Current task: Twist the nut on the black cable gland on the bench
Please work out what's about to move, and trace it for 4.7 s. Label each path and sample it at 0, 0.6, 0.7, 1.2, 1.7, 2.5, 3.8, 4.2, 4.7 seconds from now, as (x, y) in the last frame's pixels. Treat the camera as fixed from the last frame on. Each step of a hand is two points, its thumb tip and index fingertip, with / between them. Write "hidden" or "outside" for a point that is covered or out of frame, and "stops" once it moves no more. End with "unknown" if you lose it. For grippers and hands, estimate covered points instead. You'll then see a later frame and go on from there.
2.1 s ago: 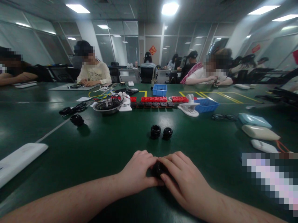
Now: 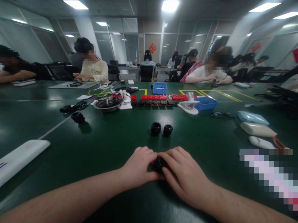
left hand: (162, 175)/(154, 167) (157, 172)/(161, 163) (160, 176)/(161, 164) (163, 179)/(159, 164) (164, 176)/(157, 166) (163, 176)/(157, 166) (162, 175)/(156, 166) (158, 174)/(160, 164) (164, 179)/(161, 162)
right hand: (165, 167)/(159, 160) (160, 191)/(158, 189) (164, 188)/(169, 193) (170, 150)/(166, 150) (166, 169)/(159, 160) (165, 169)/(158, 160) (163, 172)/(157, 160) (161, 192)/(154, 180) (172, 146)/(168, 152)

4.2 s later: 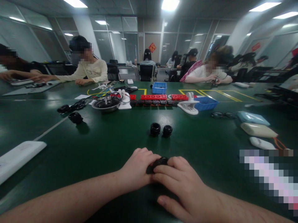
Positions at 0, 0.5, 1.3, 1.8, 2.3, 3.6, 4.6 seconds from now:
left hand: (157, 176)/(159, 166) (163, 182)/(161, 164) (163, 179)/(158, 167) (163, 179)/(154, 169) (163, 179)/(155, 168) (162, 179)/(156, 168) (162, 182)/(160, 164)
right hand: (159, 197)/(153, 184) (171, 148)/(167, 153) (164, 171)/(158, 162) (163, 170)/(157, 159) (164, 172)/(158, 162) (166, 173)/(155, 164) (170, 145)/(167, 138)

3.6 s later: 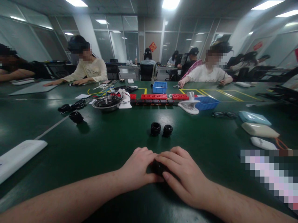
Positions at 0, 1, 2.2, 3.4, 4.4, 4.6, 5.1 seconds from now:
right hand: (166, 173)/(155, 163) (171, 144)/(167, 138) (164, 169)/(159, 157) (165, 170)/(156, 158) stops

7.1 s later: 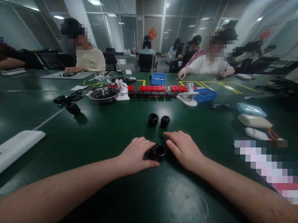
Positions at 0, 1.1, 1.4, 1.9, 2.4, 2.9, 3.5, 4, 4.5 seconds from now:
right hand: (167, 139)/(163, 136) (161, 157)/(155, 144) (161, 157)/(155, 145) (160, 157)/(155, 146) (161, 157)/(154, 146) (162, 159)/(155, 150) (162, 159)/(156, 149) (160, 162)/(155, 148) (157, 156)/(151, 146)

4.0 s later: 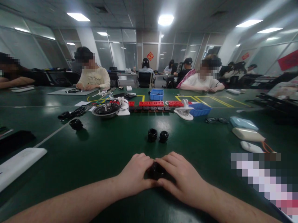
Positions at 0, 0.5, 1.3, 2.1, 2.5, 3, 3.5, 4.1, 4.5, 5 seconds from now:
left hand: (162, 183)/(152, 172) (159, 179)/(152, 172) (161, 187)/(157, 169) (160, 185)/(155, 171) (161, 183)/(154, 172) (160, 183)/(153, 172) (160, 183)/(154, 172) (155, 179)/(154, 172) (160, 186)/(156, 169) (161, 188)/(156, 170)
right hand: (160, 180)/(155, 164) (157, 173)/(151, 162) (167, 157)/(169, 168) (161, 171)/(160, 163) (160, 175)/(159, 163) (160, 174)/(159, 162) (160, 175)/(157, 162) (154, 201)/(148, 182) (165, 168)/(167, 169) (166, 161)/(163, 152)

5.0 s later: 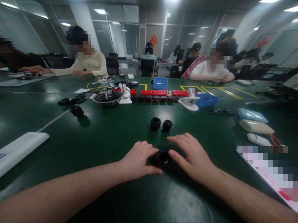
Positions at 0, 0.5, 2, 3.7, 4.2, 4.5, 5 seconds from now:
left hand: (163, 174)/(159, 157) (163, 172)/(157, 159) (158, 168)/(158, 159) unknown
right hand: (170, 149)/(167, 140) (164, 163)/(162, 153) (164, 186)/(158, 184) (168, 141)/(169, 143) (170, 139)/(170, 142) (173, 134)/(171, 138) (164, 154)/(160, 151)

